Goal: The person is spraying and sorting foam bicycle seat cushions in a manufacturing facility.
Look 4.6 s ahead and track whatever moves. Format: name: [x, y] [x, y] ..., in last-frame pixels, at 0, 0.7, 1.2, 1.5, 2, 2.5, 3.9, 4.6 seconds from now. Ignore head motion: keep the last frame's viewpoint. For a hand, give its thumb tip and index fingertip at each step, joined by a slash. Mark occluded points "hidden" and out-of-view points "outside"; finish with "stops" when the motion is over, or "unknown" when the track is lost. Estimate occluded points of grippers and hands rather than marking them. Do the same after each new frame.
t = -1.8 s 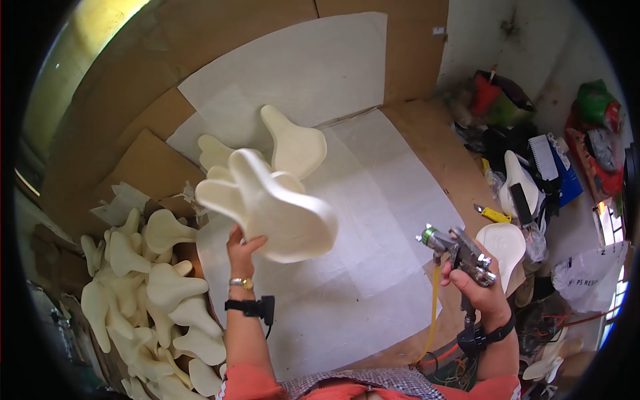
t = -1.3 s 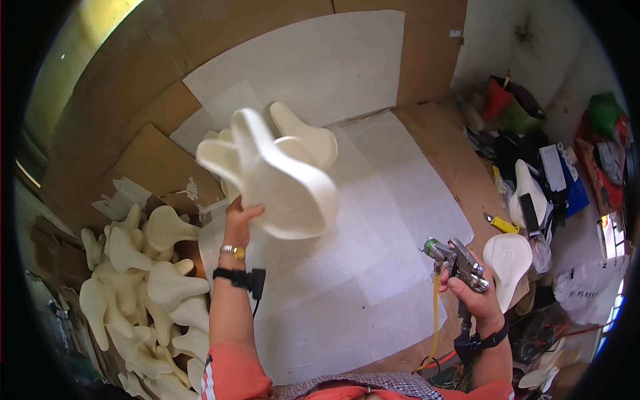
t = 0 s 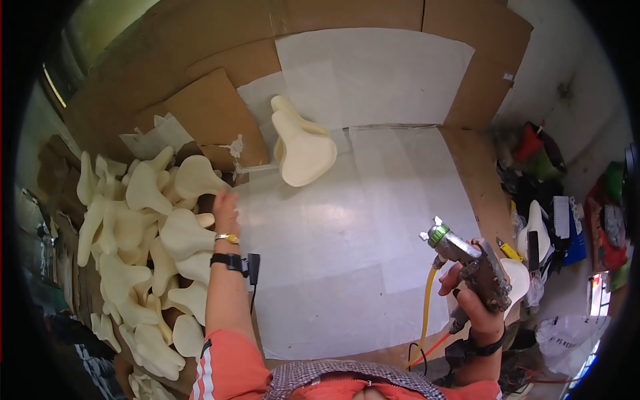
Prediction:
metal spray gun: [472, 262] [450, 215] [421, 226] [403, 249] [388, 281] [407, 334] [417, 320] [417, 320]
cream foam seat cushion: [303, 152] [246, 181] [305, 141] [308, 137] hidden hidden hidden hidden
left hand: [236, 196]/[226, 191] [240, 204]/[234, 198] [283, 155]/[279, 149] [282, 150]/[274, 145] [145, 213]/[151, 214] [274, 309]/[270, 313] outside outside
right hand: [460, 299]/[468, 245] [447, 257]/[451, 213] [421, 253]/[423, 224] [401, 272]/[404, 245] [387, 297]/[391, 267] [406, 340]/[413, 313] [352, 355]/[339, 349] [247, 344]/[242, 325]

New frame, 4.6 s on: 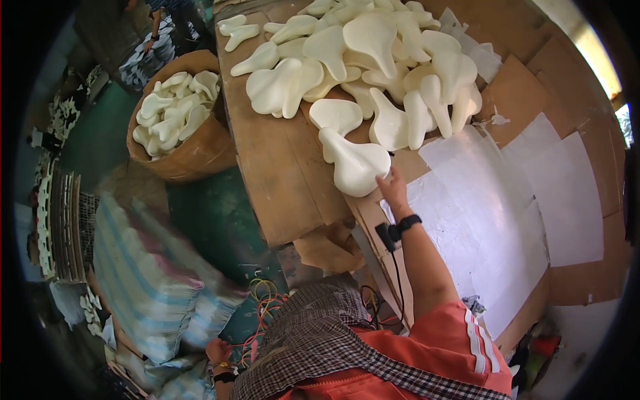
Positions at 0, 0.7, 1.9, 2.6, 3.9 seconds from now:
grooved white foam seat cushion: [357, 165] [332, 181] [199, 223] [171, 272] hidden
left hand: [220, 342]/[220, 341] [293, 228]/[286, 221] [204, 268]/[154, 243] [166, 308]/[147, 285] [231, 338]/[225, 336]
right hand: [372, 178]/[386, 167] [353, 181]/[365, 161] [251, 272]/[254, 197] [196, 287]/[196, 235] [221, 201]/[220, 200]

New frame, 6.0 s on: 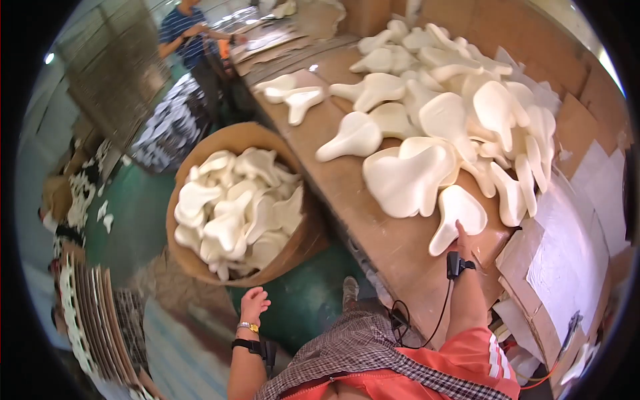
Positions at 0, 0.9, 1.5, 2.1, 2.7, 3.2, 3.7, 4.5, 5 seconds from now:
hollow white foam seat cushion: [458, 217] [424, 203] [468, 215] stops
bunch of foam seat cushions: [410, 177] [384, 174] [233, 193] hidden hidden hidden hidden hidden hidden
bunch of foam seat cushions: hidden hidden [423, 149] [423, 149] [400, 160] [281, 172] [251, 179] hidden hidden
bunch of foam seat cushions: hidden hidden hidden hidden hidden [332, 93] [332, 93] [344, 131] [289, 161]
left hand: [269, 292]/[268, 288] [349, 170]/[345, 169] [224, 183]/[220, 189] [382, 131]/[377, 137] [350, 138]/[348, 140] [227, 177]/[229, 183] [217, 142]/[212, 149] [285, 102]/[280, 100] [221, 147]/[215, 143]
right hand: [464, 225]/[457, 226] [397, 210]/[416, 206] [414, 202]/[417, 199] [496, 172]/[484, 173] [441, 178]/[439, 176] [296, 178]/[304, 172] [394, 122]/[403, 122] [401, 111]/[420, 109] [316, 136]/[330, 124]

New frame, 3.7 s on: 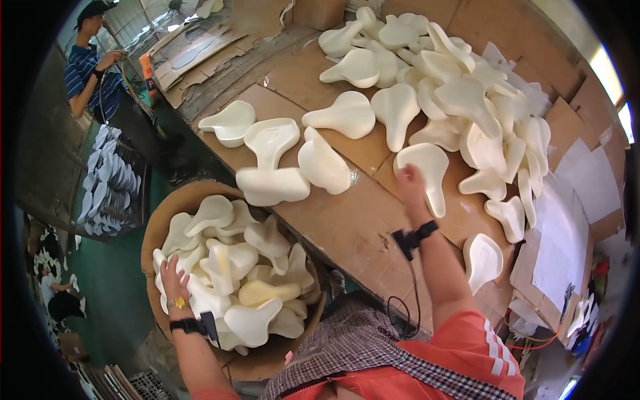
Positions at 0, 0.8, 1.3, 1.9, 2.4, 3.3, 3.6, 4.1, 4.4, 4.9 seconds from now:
hollow white foam seat cushion: [483, 260] [483, 260] [483, 260] [483, 260] [481, 265] [475, 243] stops
bunch of foam seat cushions: [305, 145] [309, 164] [251, 213] [234, 256] [234, 256] hidden hidden hidden hidden hidden
bunch of foam seat cushions: hidden hidden hidden hidden [468, 144] [457, 150] [449, 152] [432, 157] [391, 180] [248, 280]
left hand: [174, 255]/[169, 256] [230, 150]/[221, 148] [177, 246]/[165, 240] [195, 343]/[191, 339] [241, 256]/[241, 255] [396, 99]/[393, 106] [413, 121]/[412, 121] [384, 153]/[387, 148] [352, 203]/[340, 188] [229, 323]/[228, 318]
right hand: [397, 171]/[403, 166] [384, 137]/[404, 129] [298, 207]/[307, 181] [309, 289]/[308, 277] [486, 274]/[497, 271] [505, 180]/[497, 182] [499, 188]/[493, 188] [478, 186]/[478, 181] [447, 183]/[447, 166] [273, 255]/[262, 223]

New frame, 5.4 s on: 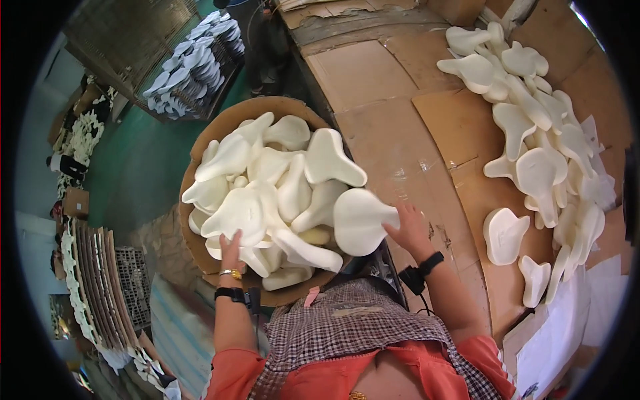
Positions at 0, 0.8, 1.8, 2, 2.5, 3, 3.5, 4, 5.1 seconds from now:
bunch of foam seat cushions: [285, 210] [317, 204] hidden hidden hidden hidden hidden hidden hidden
large armful of foam seat cushions: hidden [556, 190] [554, 207] [550, 217] [542, 227] [529, 218] [540, 215] [529, 206] [263, 199]
left hand: [240, 230]/[226, 235] [283, 141]/[266, 129] [512, 166]/[511, 170] [495, 175]/[492, 178] [462, 169]/[459, 171] [442, 153]/[442, 154] [509, 189]/[508, 191] [487, 192]/[488, 195] [210, 245]/[199, 242]
right hand: [389, 221]/[397, 202] [487, 231]/[497, 222] [557, 263]/[565, 259] [551, 262]/[559, 257] [564, 272]/[577, 271] [554, 248]/[559, 243] [550, 247]/[549, 243] [528, 234]/[527, 227] [477, 162]/[465, 156]

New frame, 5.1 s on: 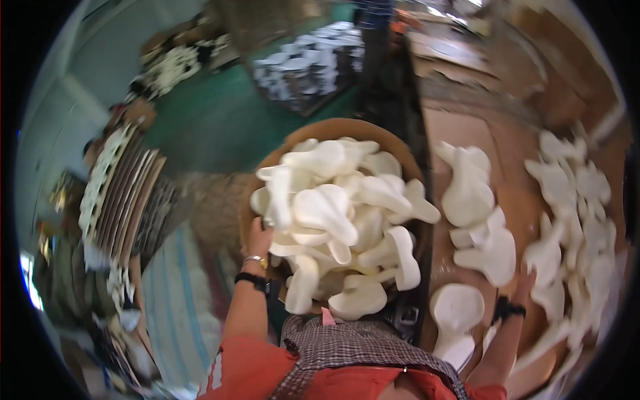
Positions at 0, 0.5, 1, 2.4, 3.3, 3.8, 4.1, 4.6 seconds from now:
large armful of foam seat cushions: [335, 215] [314, 218] stops
small bunch of foam seat cushions: [478, 220] [454, 207] [376, 198] [376, 198] [376, 198] hidden hidden hidden
white foam seat cushion: hidden hidden hidden [450, 359] [434, 345] [367, 271] [328, 266] [256, 248]
left hand: [263, 231]/[252, 223] [290, 270]/[283, 269] [281, 307]/[282, 311] [339, 305]/[332, 288] [281, 286]/[279, 280] [253, 357]/[253, 355] [253, 386]/[255, 386] [195, 339]/[196, 338]
right hand: [520, 256]/[512, 247] [482, 260]/[491, 244] [406, 224]/[406, 215] [501, 289]/[510, 283] [451, 336]/[461, 314] [385, 266]/[390, 247] [347, 267]/[357, 243] [250, 203]/[260, 189]

